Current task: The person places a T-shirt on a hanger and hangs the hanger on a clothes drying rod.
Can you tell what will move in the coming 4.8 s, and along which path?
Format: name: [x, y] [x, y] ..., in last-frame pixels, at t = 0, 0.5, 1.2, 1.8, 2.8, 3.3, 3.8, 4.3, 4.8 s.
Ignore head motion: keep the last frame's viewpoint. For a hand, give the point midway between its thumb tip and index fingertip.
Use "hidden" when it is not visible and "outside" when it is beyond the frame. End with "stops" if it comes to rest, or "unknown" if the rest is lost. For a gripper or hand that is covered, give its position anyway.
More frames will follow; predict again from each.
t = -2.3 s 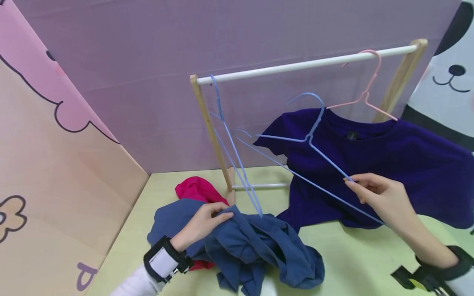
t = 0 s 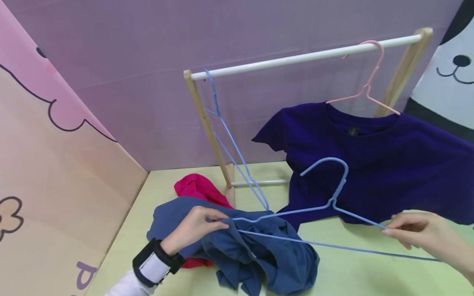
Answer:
slate blue T-shirt: [244, 248] [245, 248] [242, 249] [239, 245] [232, 239] [234, 237] [229, 235] [237, 232] [240, 237]
light blue hanger: [332, 208] [303, 214] [271, 215] [253, 212] [239, 196] [237, 192] [228, 190] [228, 196] [237, 206]
left hand: [230, 224] [237, 227] [238, 224] [244, 218] [239, 203] [237, 199] [228, 198] [223, 201] [236, 212]
right hand: [388, 232] [358, 234] [325, 232] [304, 228] [277, 263] [285, 273] [314, 278] [352, 240] [350, 221]

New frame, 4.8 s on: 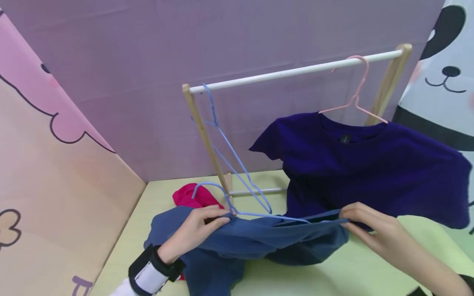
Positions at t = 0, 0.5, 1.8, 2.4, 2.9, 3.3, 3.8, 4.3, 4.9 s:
slate blue T-shirt: [237, 243] [242, 246] [253, 251] [258, 255] [263, 246] [270, 233] [298, 199] [320, 170] [314, 179]
light blue hanger: [235, 213] [245, 219] [281, 214] [294, 223] [303, 200] [308, 178] [323, 136] [340, 87] [333, 109]
left hand: [233, 219] [242, 224] [242, 222] [245, 227] [230, 214] [226, 215] [222, 216] stops
right hand: [342, 225] [314, 224] [341, 236] [350, 248] [358, 229] [367, 205] [381, 168] [397, 125] [380, 138]

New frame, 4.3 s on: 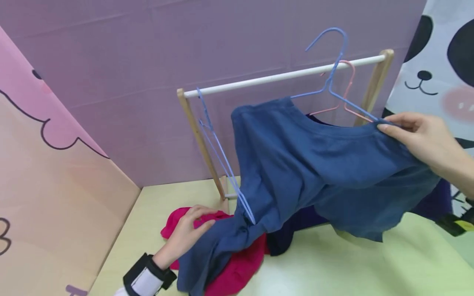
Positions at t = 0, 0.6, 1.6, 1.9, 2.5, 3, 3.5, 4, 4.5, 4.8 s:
slate blue T-shirt: [311, 169] [306, 177] [303, 179] [299, 175] stops
light blue hanger: [327, 90] [321, 110] [317, 112] [312, 113] stops
magenta T-shirt: [233, 265] [233, 265] [233, 265] [233, 265] [239, 267] [240, 266] [227, 255] [196, 183] [191, 181] [185, 182]
left hand: [217, 217] [215, 217] [210, 210] [212, 213] [208, 229] [202, 225] [192, 195] [180, 168] [165, 148] [154, 134]
right hand: [382, 126] [368, 138] [369, 141] [358, 165] [350, 198] [350, 211] [348, 216] [348, 220] stops

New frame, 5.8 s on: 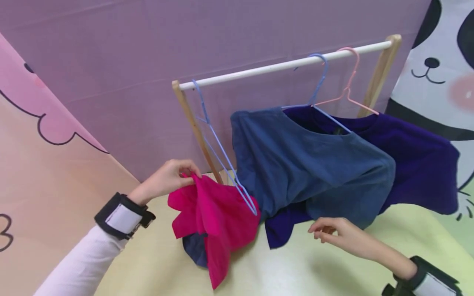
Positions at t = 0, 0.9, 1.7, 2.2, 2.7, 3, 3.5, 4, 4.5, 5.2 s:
magenta T-shirt: [216, 218] hidden [238, 248] [246, 247] [262, 251] [266, 256] [269, 244] [285, 237] [271, 253] [265, 259]
right hand: [314, 233] [286, 246] [273, 261] [298, 256] [316, 266] [290, 227] [302, 219] [330, 194] [325, 231] [316, 252]

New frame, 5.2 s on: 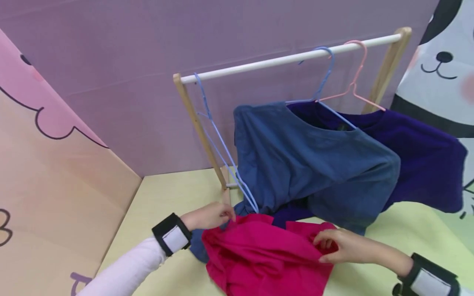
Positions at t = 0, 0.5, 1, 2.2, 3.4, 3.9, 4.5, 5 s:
light blue hanger: [217, 143] [217, 143] [217, 143] [217, 143] [217, 143] [217, 143] [218, 135] [218, 118]
magenta T-shirt: [267, 257] [273, 261] [275, 261] [280, 262] [271, 251] [265, 245] [263, 248] [262, 248]
left hand: [233, 220] [270, 238] [253, 261] [260, 238] [230, 212] [231, 202] [229, 202] [228, 205]
right hand: [318, 250] [321, 238] [328, 252] [323, 226] [313, 214] [261, 172] [240, 154] [251, 131]

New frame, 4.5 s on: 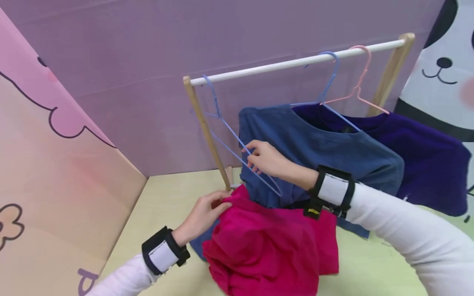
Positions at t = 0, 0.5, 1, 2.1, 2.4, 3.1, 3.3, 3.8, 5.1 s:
light blue hanger: [225, 136] [225, 119] [266, 103] [341, 162] [344, 170] [301, 188] [288, 189] [251, 198] [234, 213]
magenta T-shirt: [268, 247] [267, 246] [263, 242] [255, 241] [257, 241] [260, 245] [262, 245] [257, 246] [253, 254]
left hand: [235, 201] [234, 204] [225, 194] [214, 193] [217, 199] [232, 209] [232, 206] [242, 202] [229, 213]
right hand: [246, 154] [257, 132] [293, 124] [372, 172] [375, 174] [335, 193] [322, 197] [285, 207] [258, 238]

